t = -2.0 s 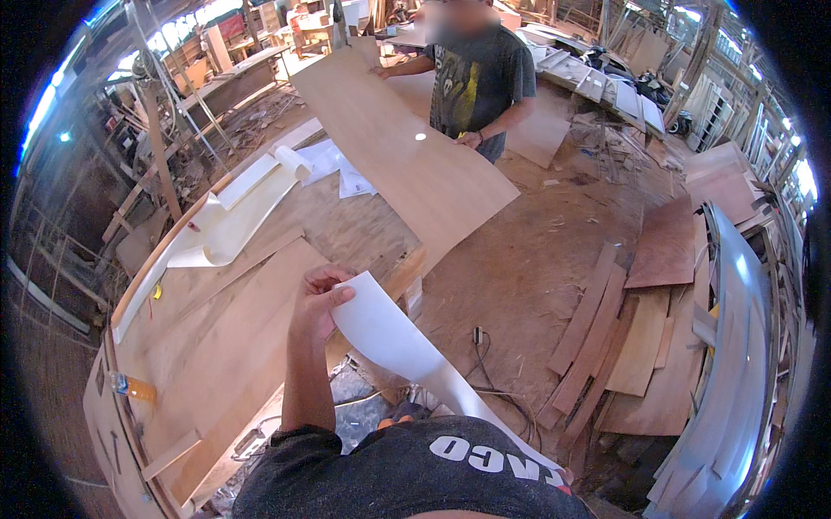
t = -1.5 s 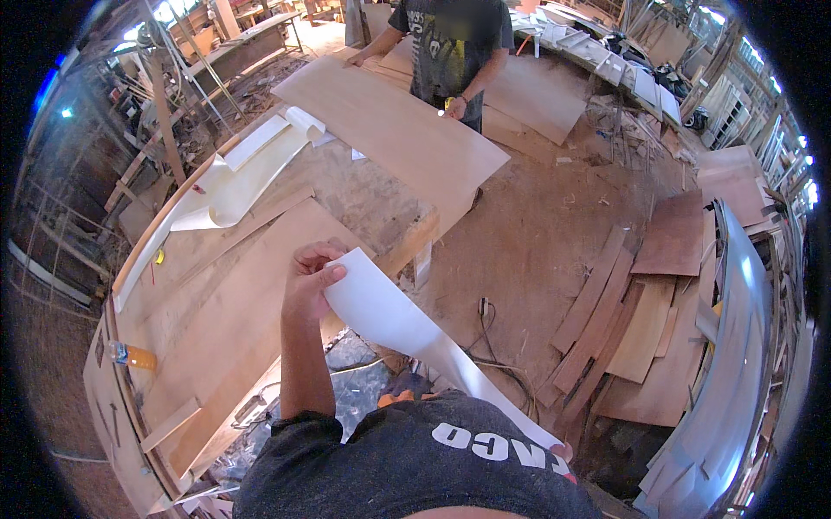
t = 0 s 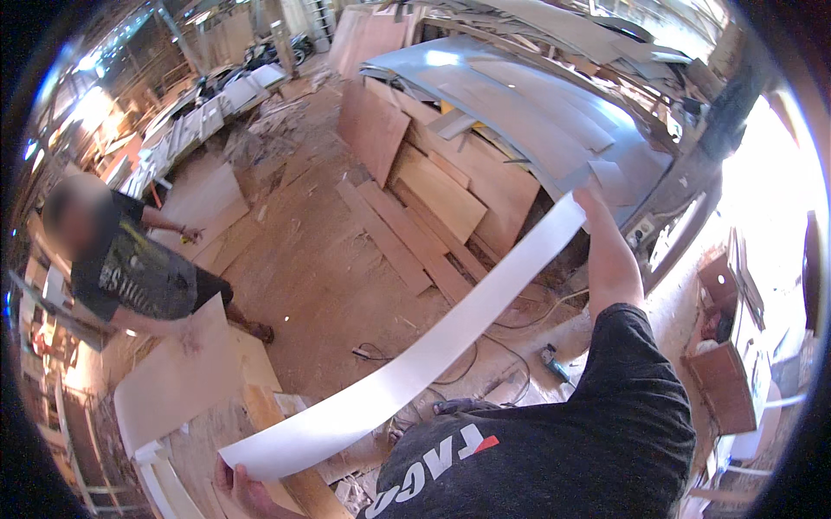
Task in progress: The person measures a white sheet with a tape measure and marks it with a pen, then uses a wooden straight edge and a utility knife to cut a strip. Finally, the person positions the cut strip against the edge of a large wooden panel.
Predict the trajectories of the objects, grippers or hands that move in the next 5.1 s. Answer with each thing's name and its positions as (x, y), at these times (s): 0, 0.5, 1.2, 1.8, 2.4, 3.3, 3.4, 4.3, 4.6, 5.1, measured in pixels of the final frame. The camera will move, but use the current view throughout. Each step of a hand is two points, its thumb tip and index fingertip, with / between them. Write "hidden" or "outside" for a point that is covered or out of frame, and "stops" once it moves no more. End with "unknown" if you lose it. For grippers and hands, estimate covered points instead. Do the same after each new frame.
long white laminate strip: (435, 350) (374, 383) (386, 410) (387, 420) (386, 417) (377, 341) (367, 335) (361, 366) (364, 405) (387, 393)
left hand: (235, 470)/(219, 454) (259, 477)/(244, 463) (265, 485)/(250, 475) (265, 481)/(251, 470) (260, 475)/(245, 463) (228, 453)/(220, 437) (228, 451)/(220, 436) (247, 456)/(239, 453) (243, 465)/(237, 462) (256, 454)/(254, 450)
right hand: (576, 185)/(581, 181) (552, 268)/(552, 268) (541, 278)/(535, 281) (531, 297)/(530, 289) (515, 293)/(518, 288) (556, 206)/(570, 184) (556, 199)/(570, 181) (555, 277)/(559, 263) (524, 319)/(526, 320) (534, 328)/(535, 332)

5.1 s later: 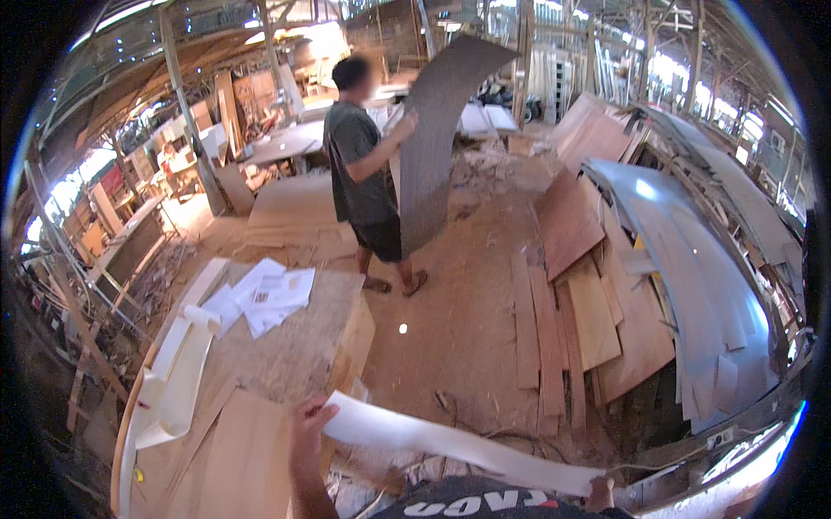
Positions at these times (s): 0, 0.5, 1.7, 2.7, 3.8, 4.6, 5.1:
long white laminate strip: (461, 445) (456, 449) (485, 440) (426, 437) (319, 485) (330, 457) (328, 453)
left hand: (333, 410)/(332, 406) (334, 414)/(332, 406) (328, 416)/(327, 413) (294, 454)/(294, 452) (209, 518)/(208, 515) (202, 502)/(201, 501) (200, 496)/(199, 494)
right hand: (591, 475)/(589, 479) (597, 472)/(590, 479) (636, 403)/(644, 389) (575, 340)/(578, 318) (483, 368)/(487, 344) (501, 341)/(510, 319) (500, 344)/(509, 322)

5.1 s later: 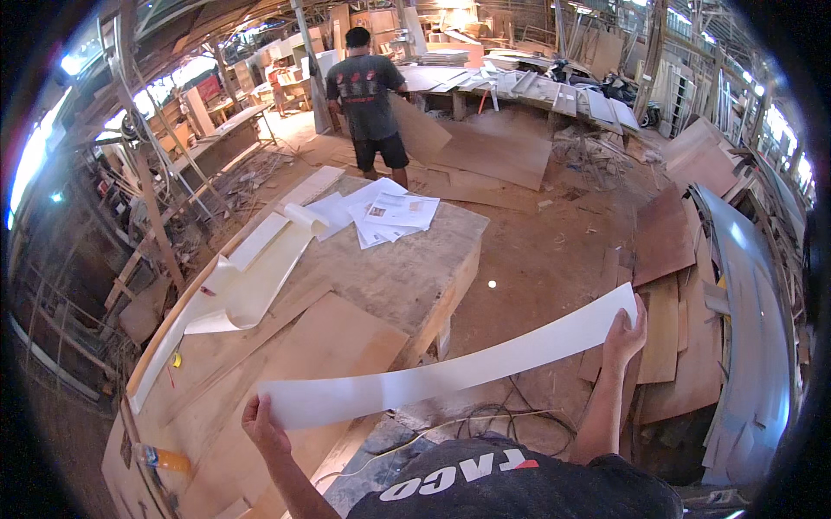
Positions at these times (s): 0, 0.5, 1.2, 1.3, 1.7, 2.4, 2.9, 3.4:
long white laminate strip: (454, 374) (510, 364) (468, 357) (450, 369) (388, 453) (330, 473) (320, 458) (319, 457)
left hand: (265, 397)/(264, 394) (266, 394)/(270, 381) (272, 416)/(272, 414) (265, 446)/(263, 443) outside outside outside outside
right hand: (625, 312)/(638, 295) (639, 319)/(651, 306) (623, 286)/(630, 270) (608, 271)/(614, 256) (532, 254)/(531, 241) (446, 306)/(449, 304) (414, 320)/(419, 319) (412, 320)/(414, 322)

